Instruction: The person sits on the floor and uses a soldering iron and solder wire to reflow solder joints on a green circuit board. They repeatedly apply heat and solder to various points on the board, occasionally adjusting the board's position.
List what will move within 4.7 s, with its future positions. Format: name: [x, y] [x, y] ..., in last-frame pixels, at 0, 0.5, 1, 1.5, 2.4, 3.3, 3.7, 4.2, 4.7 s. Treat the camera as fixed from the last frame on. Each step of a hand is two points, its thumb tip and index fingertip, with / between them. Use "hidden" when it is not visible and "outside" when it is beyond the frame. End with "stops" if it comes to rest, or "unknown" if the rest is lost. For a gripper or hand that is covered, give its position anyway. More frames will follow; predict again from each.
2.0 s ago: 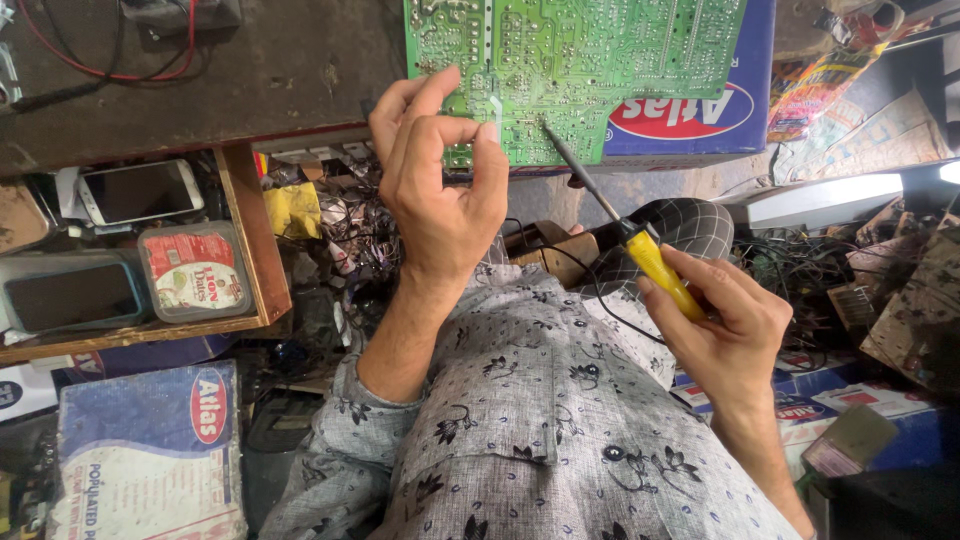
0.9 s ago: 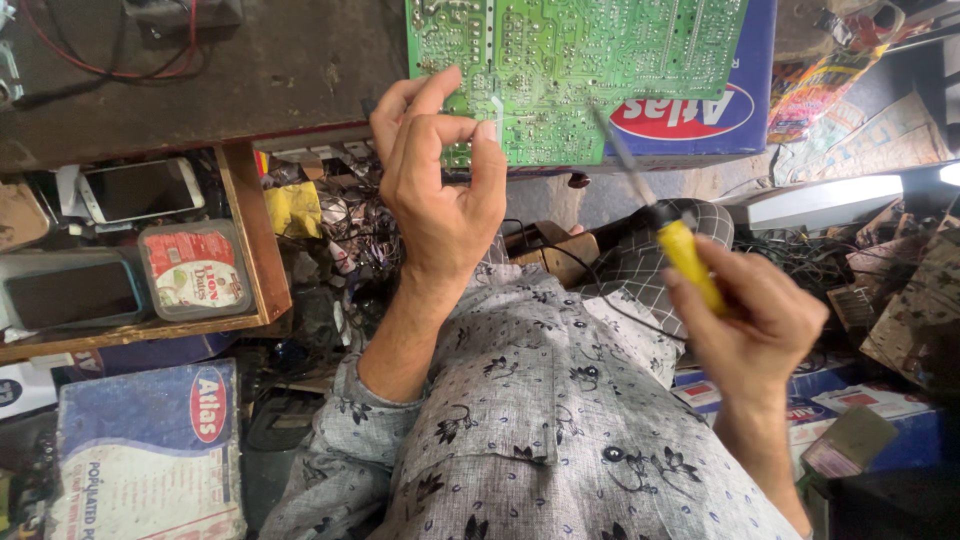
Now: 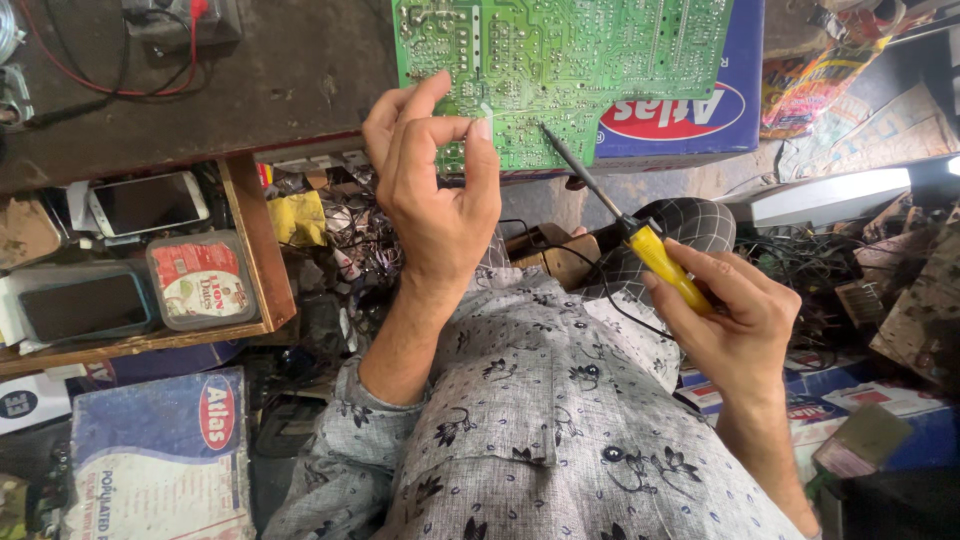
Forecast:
yellow-handled soldering iron: [638, 234] [632, 232] [703, 212] [775, 149] [765, 179] [735, 214] [681, 234] [665, 221] [667, 219]
green circuit board: [558, 57] [560, 55] [559, 55] [556, 42] [561, 50] [586, 53] [595, 55] stops
piece of solder wire: [499, 118] [500, 117] [496, 116] [488, 108] [485, 118] [483, 131] [508, 125] stops
left hand: [482, 129]/[465, 132] [483, 126]/[466, 130] [479, 129]/[463, 129] [472, 121]/[457, 125] [466, 130]/[454, 133] [463, 139]/[448, 148] [493, 135]/[479, 145] stops
right hand: [653, 276]/[674, 239] [650, 274]/[669, 237] [708, 247]/[731, 227] [799, 187]/[824, 151] [777, 213]/[811, 188] [742, 248]/[785, 217] [699, 272]/[730, 239] [683, 258]/[711, 224] [686, 258]/[713, 226]

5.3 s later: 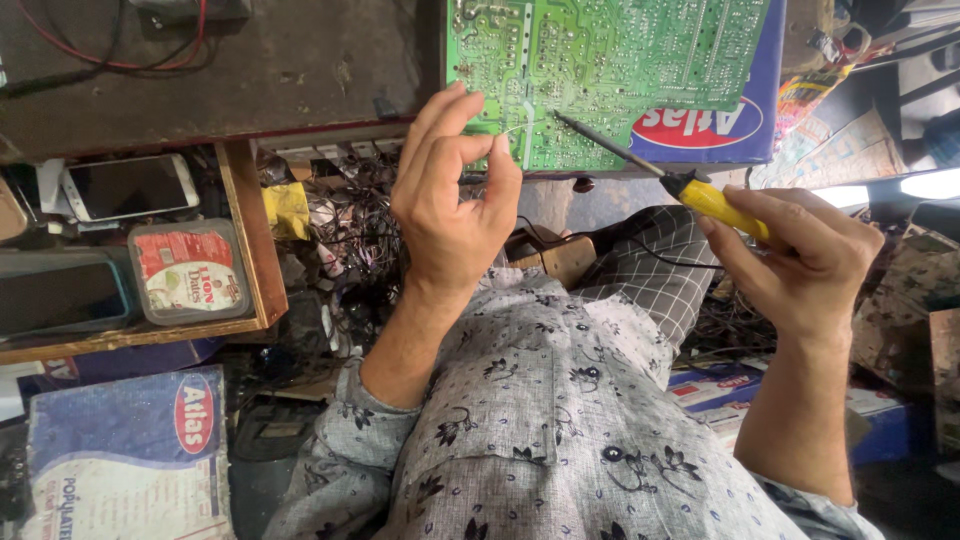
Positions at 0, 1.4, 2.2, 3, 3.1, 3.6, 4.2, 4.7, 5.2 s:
yellow-handled soldering iron: [690, 189] [695, 213] [779, 221] outside [781, 1] [801, 117] [702, 267] [681, 235] [668, 217]
green circuit board: [597, 58] [584, 25] outside outside outside outside [602, 35] [613, 31] [615, 29]
piece of solder wire: [518, 127] hidden hidden [345, 113] [341, 106] [405, 94] [493, 76] [505, 78] [509, 75]
left hand: [500, 138]/[487, 146] [479, 142]/[466, 140] [385, 94]/[373, 86] [327, 119]/[319, 130] [323, 122]/[313, 125] [385, 85]/[371, 38] [471, 76]/[460, 84] [482, 82]/[468, 89] [484, 76]/[470, 83]
right hand: [711, 216]/[736, 186] [710, 242]/[739, 217] [768, 254]/[800, 239] outside [780, 0]/outside [796, 170]/[829, 147] [724, 304]/[754, 267] [703, 274]/[729, 234] [691, 259]/[716, 218]

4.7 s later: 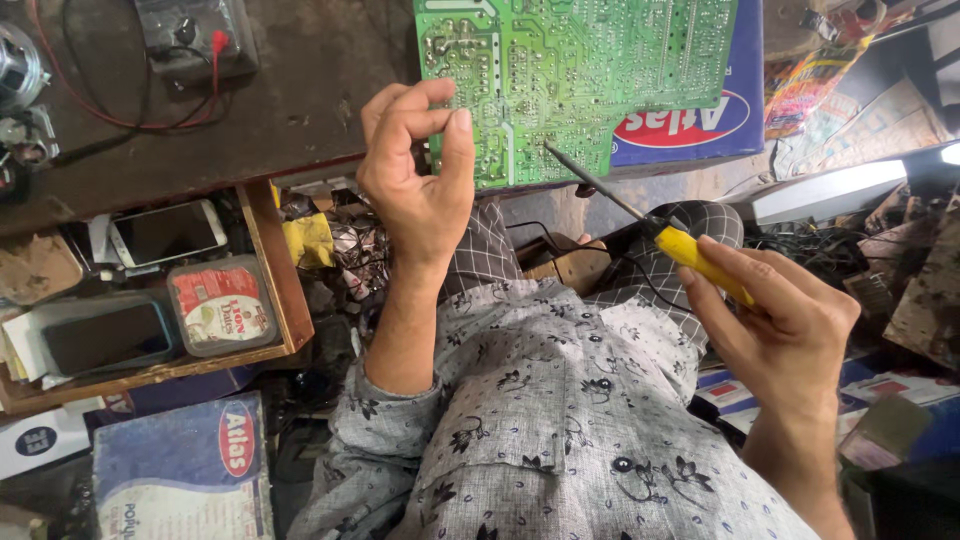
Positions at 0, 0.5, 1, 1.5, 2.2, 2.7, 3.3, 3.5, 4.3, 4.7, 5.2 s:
yellow-handled soldering iron: [665, 237] [650, 222] [643, 219] [646, 219] [831, 162] [791, 220] [607, 250] [607, 246] [607, 243] [604, 242] [638, 267]
right hand: [690, 272]/[708, 233] [676, 259]/[694, 219] [670, 255]/[687, 216] [668, 255]/[686, 215] [837, 224]/[851, 211] [813, 312]/[801, 263] [636, 289]/[642, 258] [633, 283]/[643, 253] [634, 283]/[643, 249] [636, 284]/[647, 252] [675, 301]/[687, 272]

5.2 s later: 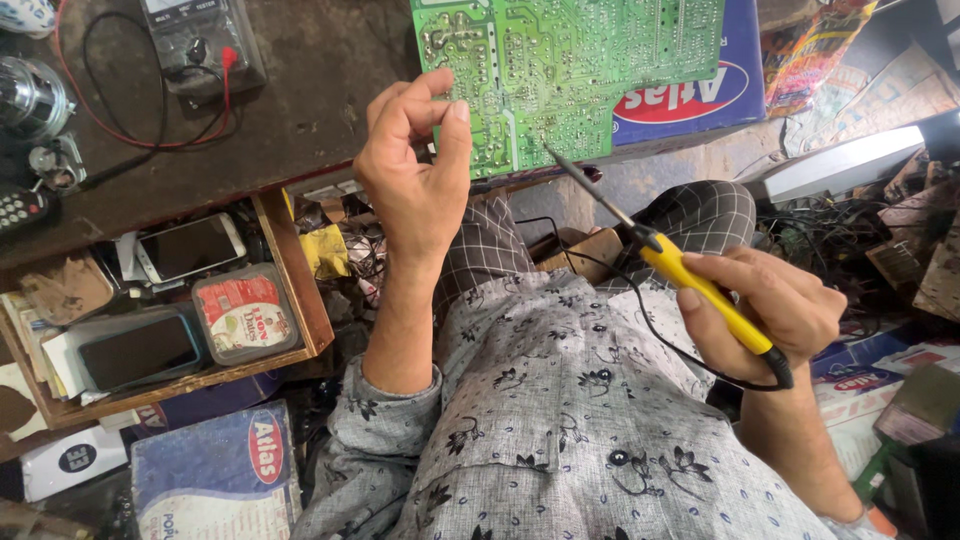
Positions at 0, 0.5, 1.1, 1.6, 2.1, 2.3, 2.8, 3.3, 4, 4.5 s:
yellow-handled soldering iron: [654, 247] [637, 240] [628, 234] [654, 234] [641, 248] [635, 244] [632, 240] [662, 235] [659, 224] [655, 218]
right hand: [694, 279]/[704, 250] [674, 270]/[682, 242] [661, 265]/[669, 235] [687, 261]/[698, 233] [681, 277]/[688, 249] [675, 271]/[684, 246] [668, 267]/[676, 241] [703, 263]/[706, 240] [706, 245]/[695, 224] [701, 234]/[679, 216]

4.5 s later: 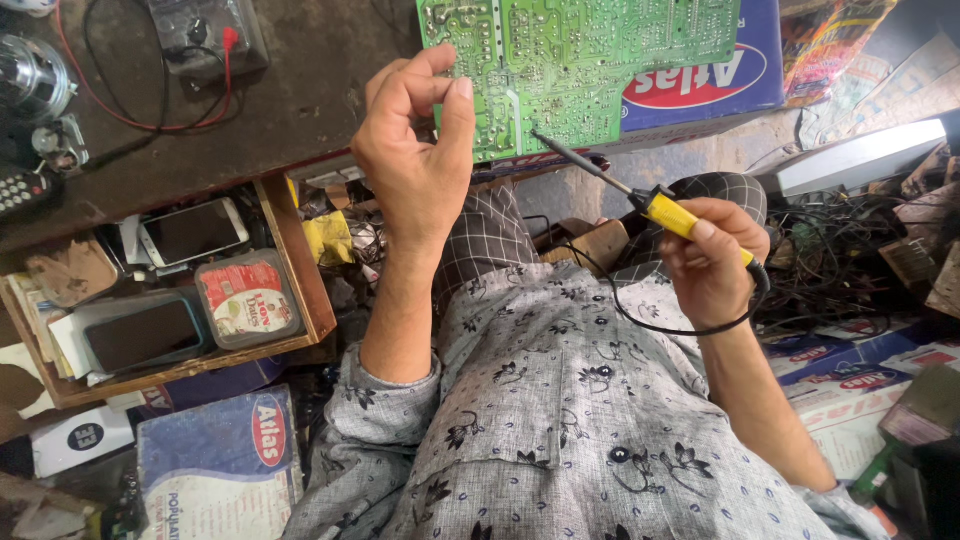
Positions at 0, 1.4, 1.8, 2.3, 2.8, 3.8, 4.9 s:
yellow-handled soldering iron: [658, 208] [767, 223] [855, 199] [914, 108] [920, 71] [956, 146] outside
green circuit board: [574, 46] [572, 34] outside outside outside outside [550, 1]
piece of solder wire: [486, 87] [498, 131] hidden hidden hidden hidden [624, 71]
left hand: [463, 86]/[457, 101] [472, 134]/[461, 139] [467, 154]/[454, 151] [521, 368]/[500, 396] [631, 404]/[646, 408] [619, 165]/[617, 163] [609, 81]/[597, 79]
right hand: [705, 225]/[683, 207] [820, 260]/[812, 238] [895, 245]/[880, 228] [943, 182]/[893, 156] [959, 139]/[902, 124] outside [942, 166]/outside

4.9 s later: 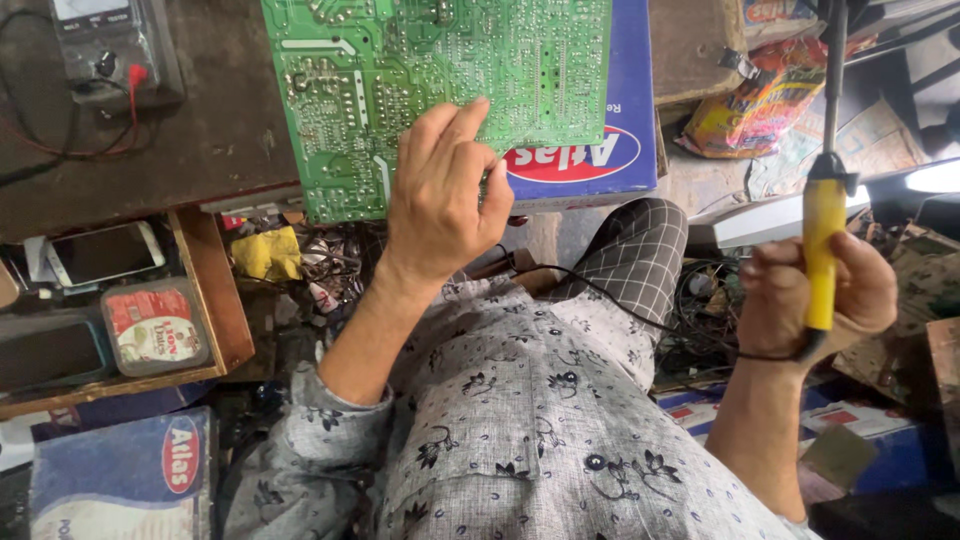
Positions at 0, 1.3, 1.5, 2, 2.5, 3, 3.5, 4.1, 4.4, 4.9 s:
yellow-handled soldering iron: [825, 186] [701, 128] [705, 154] [822, 104] [755, 150] [761, 127] [746, 137] [719, 169] stops
piece of solder wire: [509, 154] [510, 138] [505, 140] [510, 132] [510, 137] [519, 104] [516, 117] [513, 143] stops
left hand: [496, 161]/[483, 159] [497, 143]/[484, 147] [494, 139]/[480, 143] [486, 136]/[470, 137] [484, 141]/[471, 143] [495, 120]/[479, 109] [485, 130]/[469, 131] [478, 155]/[469, 155] stops
right hand: [798, 263]/[841, 242] [690, 165]/[686, 154] [701, 193]/[693, 179] [815, 136]/[843, 100] [785, 186]/[803, 157] [776, 162]/[804, 132] [773, 169]/[792, 136] [737, 191]/[763, 167] [734, 189]/[755, 166] [734, 194]/[753, 169]

